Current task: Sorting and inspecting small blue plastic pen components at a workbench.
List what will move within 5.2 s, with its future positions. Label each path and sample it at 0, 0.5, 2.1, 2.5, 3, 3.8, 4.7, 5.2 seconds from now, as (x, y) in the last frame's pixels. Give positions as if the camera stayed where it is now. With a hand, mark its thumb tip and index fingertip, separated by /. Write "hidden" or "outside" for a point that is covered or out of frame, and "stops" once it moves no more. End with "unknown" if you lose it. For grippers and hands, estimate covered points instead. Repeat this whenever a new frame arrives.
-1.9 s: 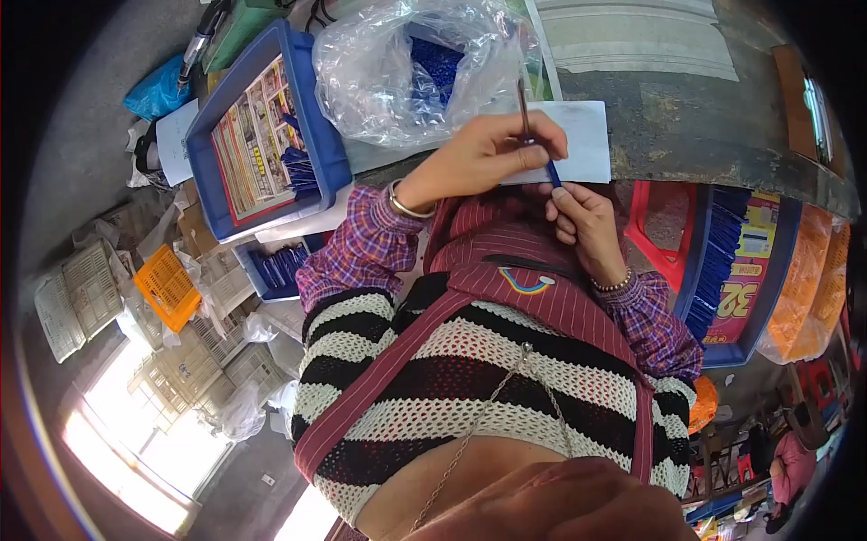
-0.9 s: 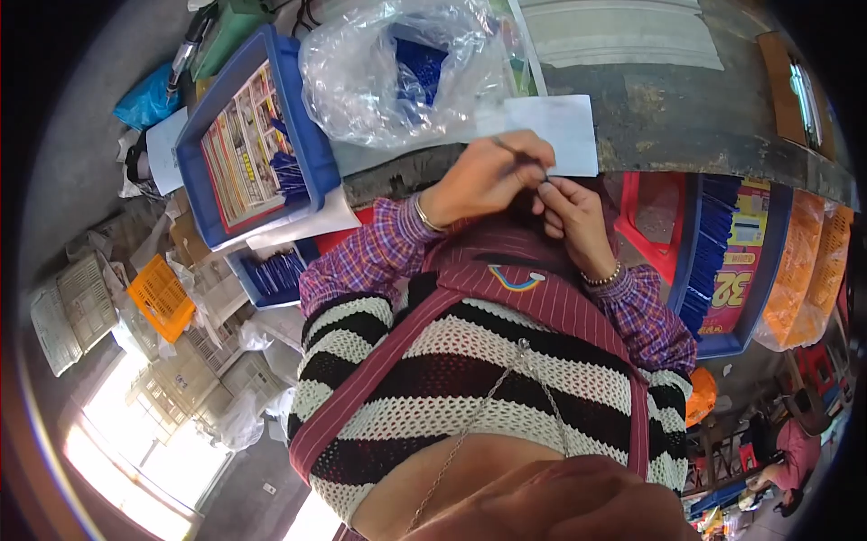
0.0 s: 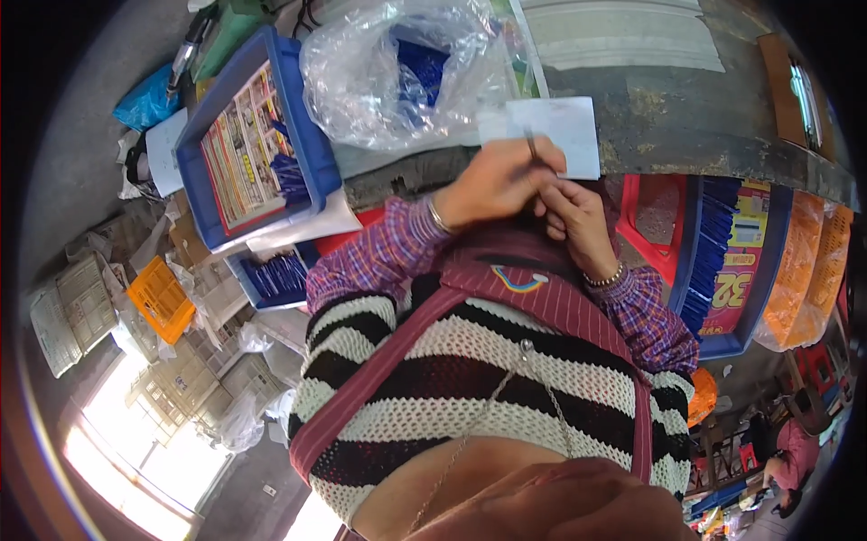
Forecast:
red-handled screwdriver: (532, 153) (453, 101) (511, 131) (513, 139) (515, 145) (514, 140) (521, 144) (541, 165)
blue plastic stick with curved tip: (546, 178) (546, 178) (727, 266) hidden hidden hidden hidden hidden
left hand: (549, 177)/(553, 171) (450, 80)/(459, 127) (536, 177)/(532, 149) (537, 168)/(532, 159) (539, 170)/(536, 160) (541, 170)/(534, 162) (543, 175)/(546, 169) unknown
right hand: (546, 188)/(532, 186) (549, 192)/(535, 192) (722, 259)/(719, 255) (711, 260)/(711, 254) (711, 249)/(724, 229) (645, 230)/(654, 191) (638, 230)/(637, 199) (625, 231)/(632, 212)

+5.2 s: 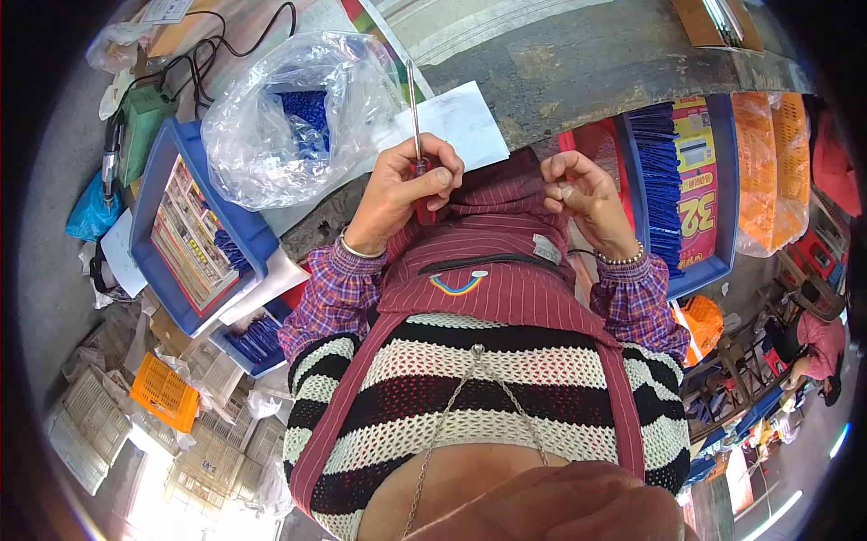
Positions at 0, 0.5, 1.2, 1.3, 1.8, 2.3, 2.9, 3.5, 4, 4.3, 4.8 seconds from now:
red-handled screwdriver: (444, 162) (470, 174) (498, 200) (500, 205) (484, 194) (394, 217) (240, 192) (226, 204) (212, 195) (205, 208) (222, 215)
blue plastic stick with curved tip: hidden hidden hidden hidden hidden hidden hidden hidden hidden (224, 207) (236, 192)
right hand: (555, 195)/(555, 174) (522, 211)/(518, 217) (501, 226)/(486, 211) (501, 230)/(486, 215) (515, 223)/(497, 220) (504, 187)/(480, 190) (484, 220)/(455, 216) (490, 209)/(464, 195) (496, 205)/(470, 191) (494, 205)/(470, 194) (468, 190)/(453, 191)

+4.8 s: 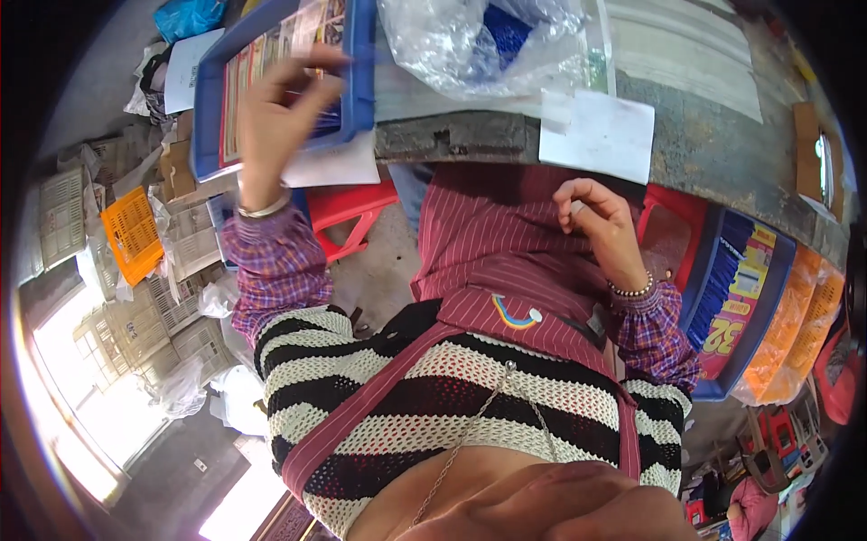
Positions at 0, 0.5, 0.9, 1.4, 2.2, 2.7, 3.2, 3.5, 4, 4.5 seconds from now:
red-handled screwdriver: (317, 73) (412, 45) (496, 36) (466, 29) (523, 65) (592, 81) (585, 86) (581, 135) (587, 160) (585, 160)
blue plastic stick with curved tip: (349, 61) (544, 173) (563, 183) (602, 217) (599, 207) (576, 205) (569, 198) stops
left hand: (332, 84)/(336, 62) (515, 109)/(548, 100) (487, 49)/(487, 39) (465, 32)/(466, 34) (549, 115)/(554, 103) (576, 93)/(587, 85) (574, 124)/(584, 114) (559, 157)/(569, 145) (559, 160)/(564, 157) (558, 157)/(564, 151)
right hand: (571, 206)/(557, 199) (559, 197)/(531, 186) (571, 207)/(551, 190) (606, 251)/(600, 225) (595, 209)/(579, 201) (577, 202)/(562, 191) (568, 191)/(552, 188) (568, 186)/(553, 186) stops

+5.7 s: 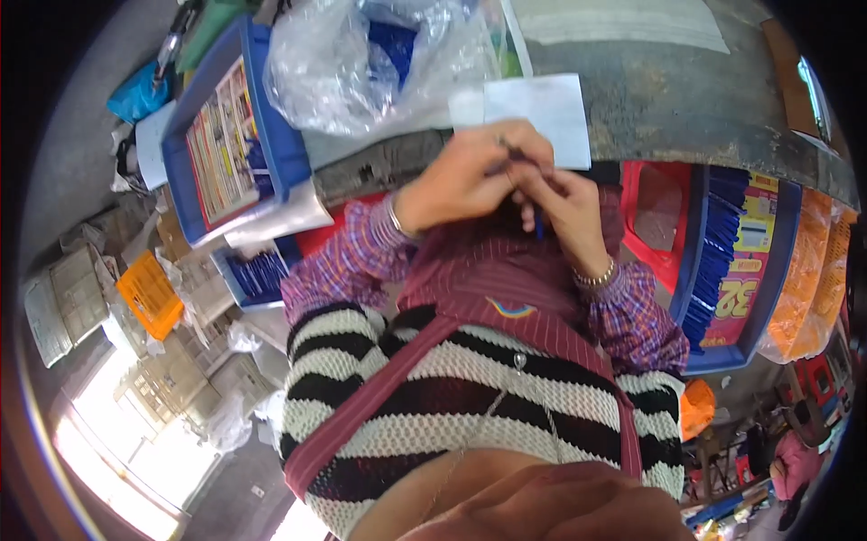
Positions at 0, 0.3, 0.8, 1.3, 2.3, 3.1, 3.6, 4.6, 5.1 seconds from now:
red-handled screwdriver: (508, 149) (456, 115) (457, 108) (355, 246) (447, 171) (451, 169) (447, 164) (473, 151) (472, 131)
blue plastic stick with curved tip: (536, 196) (534, 179) (536, 177) (543, 216) hidden (537, 165) (537, 163) (530, 164) (527, 165)
left hand: (529, 168)/(543, 161) (508, 155)/(520, 130) (498, 142)/(511, 128) (490, 213)/(499, 222) (411, 193)/(435, 164) (417, 189)/(444, 164) (417, 176)/(445, 152) (521, 181)/(537, 164) (520, 160)/(529, 149)

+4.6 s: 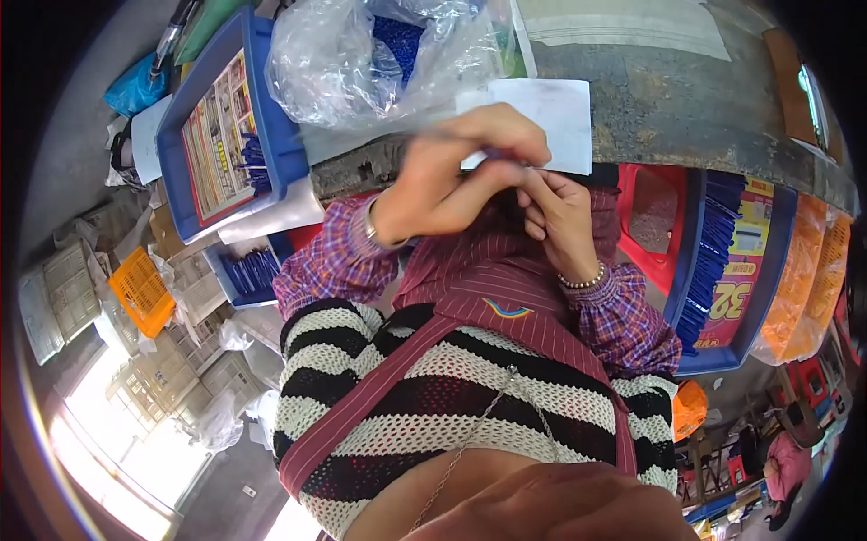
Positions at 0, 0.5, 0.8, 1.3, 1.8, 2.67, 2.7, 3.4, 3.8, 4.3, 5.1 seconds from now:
red-handled screwdriver: (467, 146) (467, 128) (481, 119) (516, 151) (538, 174) (539, 173) (539, 173) (537, 170) (431, 98) (452, 120) (493, 120)
left hand: (517, 177)/(533, 161) (515, 157)/(525, 146) (508, 156)/(517, 135) (500, 173)/(513, 164) (507, 188)/(520, 171) (517, 192)/(525, 171) (517, 193)/(526, 172) (516, 187)/(524, 168) (484, 132)/(491, 126) (492, 150)/(507, 137) (486, 155)/(496, 126)
right hand: (529, 171)/(513, 175) (527, 169)/(511, 176) (531, 171)/(512, 177) (528, 178)/(513, 182) (525, 193)/(514, 182) (531, 190)/(521, 180) (531, 189)/(522, 179) (534, 186)/(522, 177) (532, 176)/(517, 175) (530, 173)/(515, 176) (540, 171)/(518, 176)

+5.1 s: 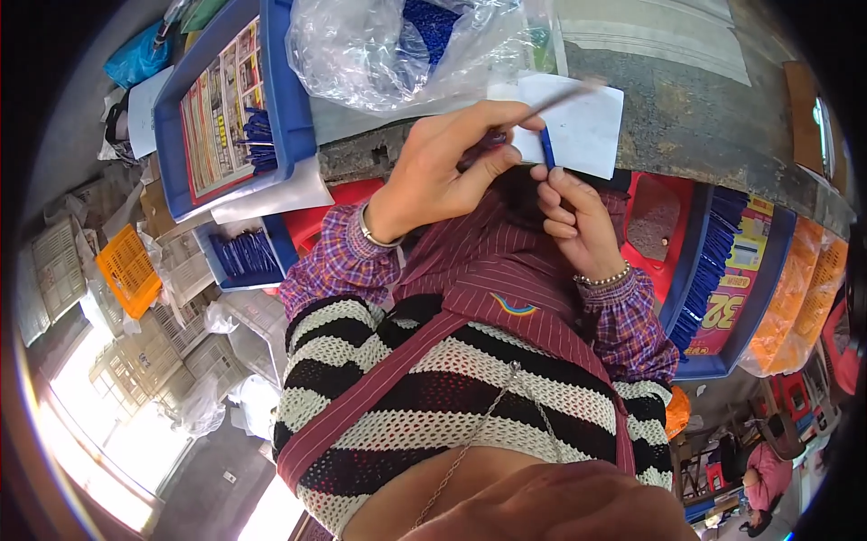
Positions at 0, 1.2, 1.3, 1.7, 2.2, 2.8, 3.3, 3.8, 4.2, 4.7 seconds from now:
red-handled screwdriver: (526, 116) (467, 151) (467, 156) (469, 154) (442, 82) (389, 204) (425, 143) (457, 96) (486, 103) (503, 102)
left hand: (514, 151)/(529, 123) (433, 173)/(465, 147) (434, 177)/(465, 151) (439, 174)/(467, 148) (467, 115)/(471, 99) (537, 165)/(557, 154) (552, 184)/(562, 174) (521, 139)/(526, 110) (516, 135)/(527, 125) (510, 138)/(527, 136)

